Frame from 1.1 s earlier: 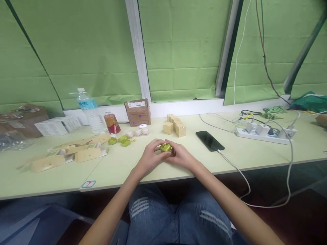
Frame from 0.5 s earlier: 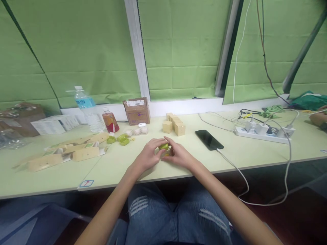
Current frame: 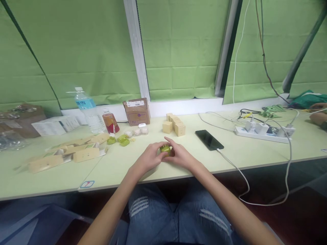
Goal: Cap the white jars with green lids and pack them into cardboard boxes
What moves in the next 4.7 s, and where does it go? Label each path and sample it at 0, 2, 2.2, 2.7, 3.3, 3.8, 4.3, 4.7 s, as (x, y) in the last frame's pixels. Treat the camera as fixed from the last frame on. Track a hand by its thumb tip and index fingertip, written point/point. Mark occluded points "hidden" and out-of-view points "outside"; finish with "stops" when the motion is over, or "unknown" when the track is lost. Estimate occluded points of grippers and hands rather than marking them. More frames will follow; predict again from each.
white jar with green lid: (165, 149) (176, 152) (176, 151) (177, 151) hidden hidden hidden hidden
small cardboard box with green label: (86, 154) (89, 152) (94, 152) (154, 152) (175, 128) (169, 134) (173, 140) (177, 141)
left hand: (167, 153)/(171, 145) (85, 158)/(88, 144) (87, 156)/(90, 145) (144, 150)/(158, 140) (172, 150)/(170, 118) (173, 148)/(174, 131) (178, 150)/(180, 139) (183, 159)/(185, 140)
right hand: (163, 159)/(164, 138) (176, 158)/(174, 149) (176, 158)/(173, 148) (178, 154)/(174, 144) (183, 144)/(182, 128) (187, 154)/(182, 143) (185, 145)/(189, 156) (188, 144)/(194, 158)

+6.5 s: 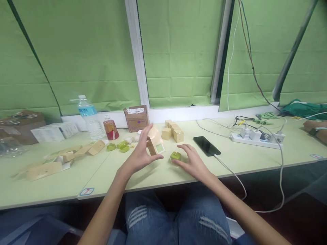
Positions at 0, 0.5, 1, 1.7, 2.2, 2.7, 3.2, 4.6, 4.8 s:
white jar with green lid: (176, 157) (188, 144) (189, 143) (184, 144) (187, 147) (184, 150) (183, 148) hidden hidden
small cardboard box with green label: (156, 142) (173, 160) (174, 158) (182, 165) (186, 166) (186, 164) (187, 164) (185, 158) (186, 158)
left hand: (165, 157)/(156, 126) (177, 161)/(178, 142) (178, 169)/(175, 149) (186, 178)/(187, 160) (185, 173)/(183, 165) (185, 171)/(179, 164) (187, 165)/(178, 155) (184, 163)/(185, 153) (185, 162)/(189, 152)
right hand: (174, 160)/(176, 148) (185, 148)/(184, 141) (186, 146)/(186, 138) (185, 149)/(180, 138) (187, 152)/(181, 142) (189, 149)/(178, 144) (185, 149)/(178, 139) (189, 147)/(187, 151) (188, 147)/(190, 142)

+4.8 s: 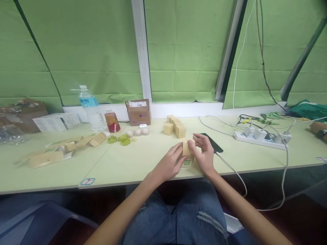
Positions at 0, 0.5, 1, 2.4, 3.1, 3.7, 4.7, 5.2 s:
small cardboard box with green label: (188, 154) (186, 155) (186, 155) (185, 155) (184, 154) (184, 156) (169, 128) (169, 131)
left hand: (186, 158)/(190, 148) (189, 160)/(182, 140) (188, 160)/(185, 144) (190, 161)/(187, 146) (189, 161)/(179, 147) (190, 162)/(182, 144) (169, 136)/(165, 123) (94, 141)/(84, 139)
right hand: (190, 142)/(193, 137) (187, 145)/(186, 145) (187, 146)/(186, 148) (187, 145)/(186, 148) (181, 154)/(176, 146) (182, 155)/(175, 151) (184, 153)/(179, 148) (183, 155)/(179, 153)

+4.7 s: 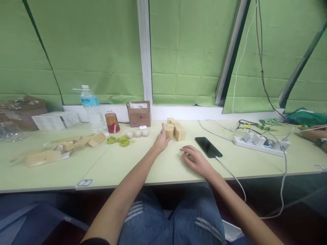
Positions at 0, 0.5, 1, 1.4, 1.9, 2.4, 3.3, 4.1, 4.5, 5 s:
small cardboard box with green label: (97, 140) (97, 140) (98, 138) (99, 121) (172, 156) (176, 148) stops
green lid: (125, 143) (125, 143) (125, 143) (125, 143) (125, 143) (125, 141) hidden (172, 162) (172, 160) (175, 164)
left hand: (169, 138)/(165, 126) (94, 141)/(84, 139) (99, 139)/(89, 139) (98, 126)/(89, 124) (168, 155)/(166, 150) (132, 142)/(128, 139) (150, 146)/(149, 149) (179, 166)/(175, 158) (180, 170)/(175, 155) (182, 171)/(182, 156)
right hand: (184, 156)/(179, 152) (183, 158)/(179, 157) (183, 158)/(179, 157) (183, 158)/(179, 158) (180, 161)/(177, 149) (179, 162)/(176, 165) (179, 161)/(176, 164) (176, 159)/(176, 160) (177, 158)/(176, 156) (177, 163)/(173, 168)

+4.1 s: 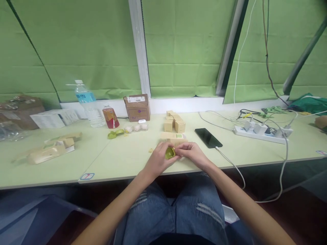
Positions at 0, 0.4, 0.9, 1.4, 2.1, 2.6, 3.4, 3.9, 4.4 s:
green lid: (170, 153) (171, 152) (173, 155) (174, 157) (175, 158) (174, 159) (173, 153) (175, 154) (176, 154)
left hand: (179, 157)/(174, 149) (179, 161)/(174, 147) (181, 162)/(181, 147) (182, 162)/(182, 149) (182, 163)/(183, 150) (183, 166)/(184, 151) (179, 162)/(178, 146) (177, 160)/(180, 144) (178, 162)/(182, 147)
right hand: (175, 150)/(175, 152) (176, 149)/(175, 148) (176, 154)/(173, 159) (176, 157)/(175, 161) (177, 157)/(175, 163) (178, 157)/(178, 167) (178, 157)/(174, 156) (177, 154)/(177, 149) (177, 157)/(172, 150)

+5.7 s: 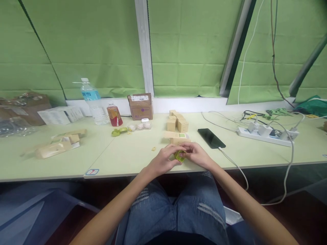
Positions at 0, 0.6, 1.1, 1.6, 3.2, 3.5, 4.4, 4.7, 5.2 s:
green lid: (179, 156) (183, 149) (181, 152) (181, 153) (177, 149) (178, 150) (178, 149) (178, 149) (180, 146)
small white jar: (132, 127) (132, 127) (132, 127) (132, 127) (126, 118) (133, 125) (143, 133) (144, 134) (165, 140)
left hand: (182, 162)/(186, 151) (179, 153)/(180, 147) (175, 156)/(174, 160) (173, 156)/(170, 160) (128, 119)/(126, 119) (129, 124)/(132, 123) (156, 135)/(149, 131) (155, 132)/(148, 135) (168, 132)/(170, 139)
right hand: (179, 156)/(176, 152) (181, 148)/(176, 146) (180, 148)/(180, 154) (181, 148)/(184, 156) (178, 147)/(175, 147) (177, 148)/(175, 146) (175, 155)/(174, 141) (174, 155)/(174, 144) (176, 152)/(178, 142)

